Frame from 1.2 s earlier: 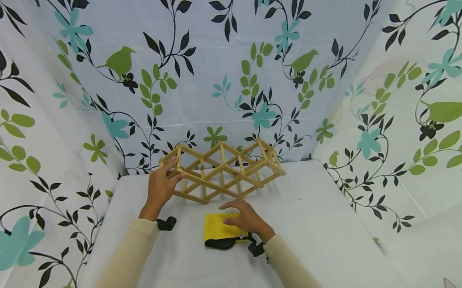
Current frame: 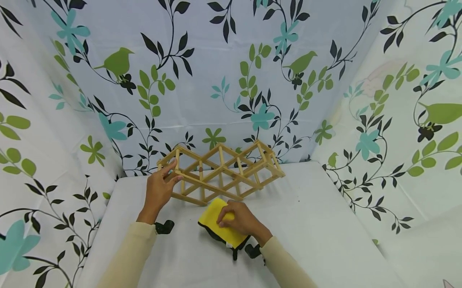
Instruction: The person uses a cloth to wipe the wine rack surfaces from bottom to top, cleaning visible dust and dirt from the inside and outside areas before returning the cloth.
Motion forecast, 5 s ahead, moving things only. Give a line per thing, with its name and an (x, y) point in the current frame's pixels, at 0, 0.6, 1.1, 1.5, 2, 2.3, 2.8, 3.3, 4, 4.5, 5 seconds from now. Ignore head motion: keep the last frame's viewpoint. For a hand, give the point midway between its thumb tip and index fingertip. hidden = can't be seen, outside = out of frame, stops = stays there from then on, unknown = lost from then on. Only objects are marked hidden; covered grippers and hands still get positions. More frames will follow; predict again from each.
yellow cloth with black trim: (224, 225) (234, 183) (232, 181) (249, 193) (251, 193) (265, 181) (265, 181) (260, 185) (284, 189) (279, 183) (258, 184)
right hand: (215, 223) (229, 178) (227, 176) (241, 185) (244, 183) (258, 173) (259, 172) (254, 175) (281, 175) (277, 170) (252, 174)

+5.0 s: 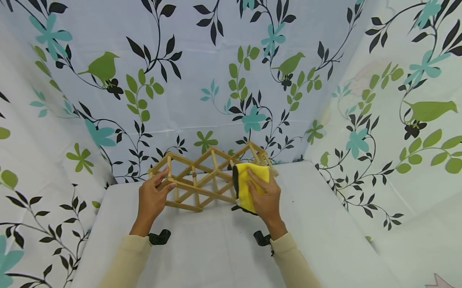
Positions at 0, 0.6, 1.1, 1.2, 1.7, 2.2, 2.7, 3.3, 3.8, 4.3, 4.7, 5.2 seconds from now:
yellow cloth with black trim: (250, 186) (237, 202) (207, 206) (210, 203) (209, 200) (196, 201) (190, 203) (188, 202) (168, 204) (168, 204) (158, 215) (162, 214)
left hand: (169, 175) (166, 172) (169, 158) (169, 159) (170, 161) stops
right hand: (244, 176) (229, 191) (203, 192) (204, 191) (203, 188) (188, 194) (181, 195) (180, 194) (162, 194) (160, 196) (151, 211) (155, 212)

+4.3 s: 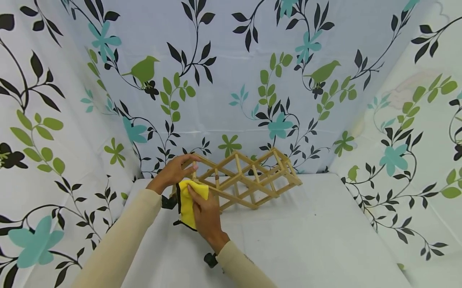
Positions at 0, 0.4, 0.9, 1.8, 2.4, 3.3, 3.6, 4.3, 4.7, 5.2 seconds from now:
yellow cloth with black trim: (192, 203) (181, 212) (186, 212) (209, 213) (227, 210) (254, 207) (246, 214) (252, 212) (276, 216) (282, 218)
right hand: (185, 194) (176, 208) (179, 210) (204, 203) (224, 202) (248, 199) (245, 200) (247, 201) (269, 201) (279, 203)

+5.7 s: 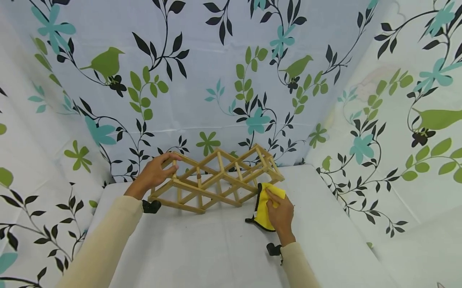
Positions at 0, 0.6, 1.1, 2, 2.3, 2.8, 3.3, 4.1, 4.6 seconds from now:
yellow cloth with black trim: (252, 211) (236, 209) (218, 220) (232, 212) (230, 215) (196, 218) (186, 215) (199, 229) (212, 225)

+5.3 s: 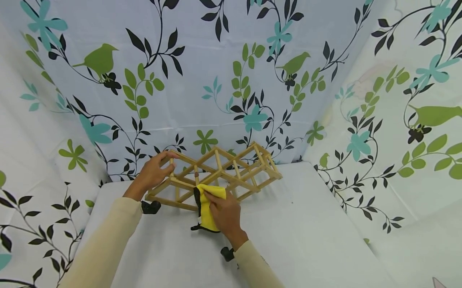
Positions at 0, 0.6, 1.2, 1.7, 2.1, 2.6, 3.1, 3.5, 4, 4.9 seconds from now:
yellow cloth with black trim: (209, 206) (225, 213) (247, 210) (245, 214) (264, 188) (272, 179) (284, 203) (293, 203) (304, 187) (275, 174)
wooden lattice wine rack: (217, 177) (217, 177) (217, 177) (217, 177) (217, 177) (218, 180) (214, 190) stops
left hand: (174, 161) (175, 161) (175, 161) (174, 161) (172, 164) (172, 175) (164, 179) stops
right hand: (206, 197) (223, 201) (244, 198) (239, 201) (260, 175) (267, 166) (275, 188) (280, 191) (292, 173) (269, 165)

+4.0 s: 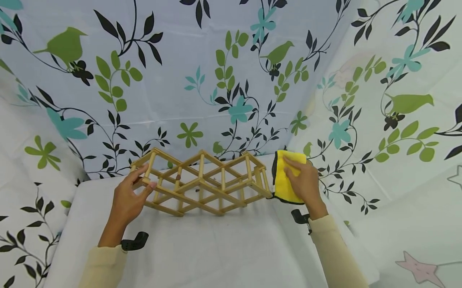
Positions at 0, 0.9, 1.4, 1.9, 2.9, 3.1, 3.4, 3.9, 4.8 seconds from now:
yellow cloth with black trim: (289, 177) (261, 165) (268, 174) (269, 172) (251, 160) (258, 160) (235, 149) (223, 162) (226, 169)
left hand: (149, 173) (149, 173) (149, 174) (149, 174) (149, 176) (151, 178) (154, 182) stops
right hand: (278, 164) (255, 157) (263, 165) (264, 161) (245, 160) (247, 153) (225, 141) (214, 151) (218, 168)

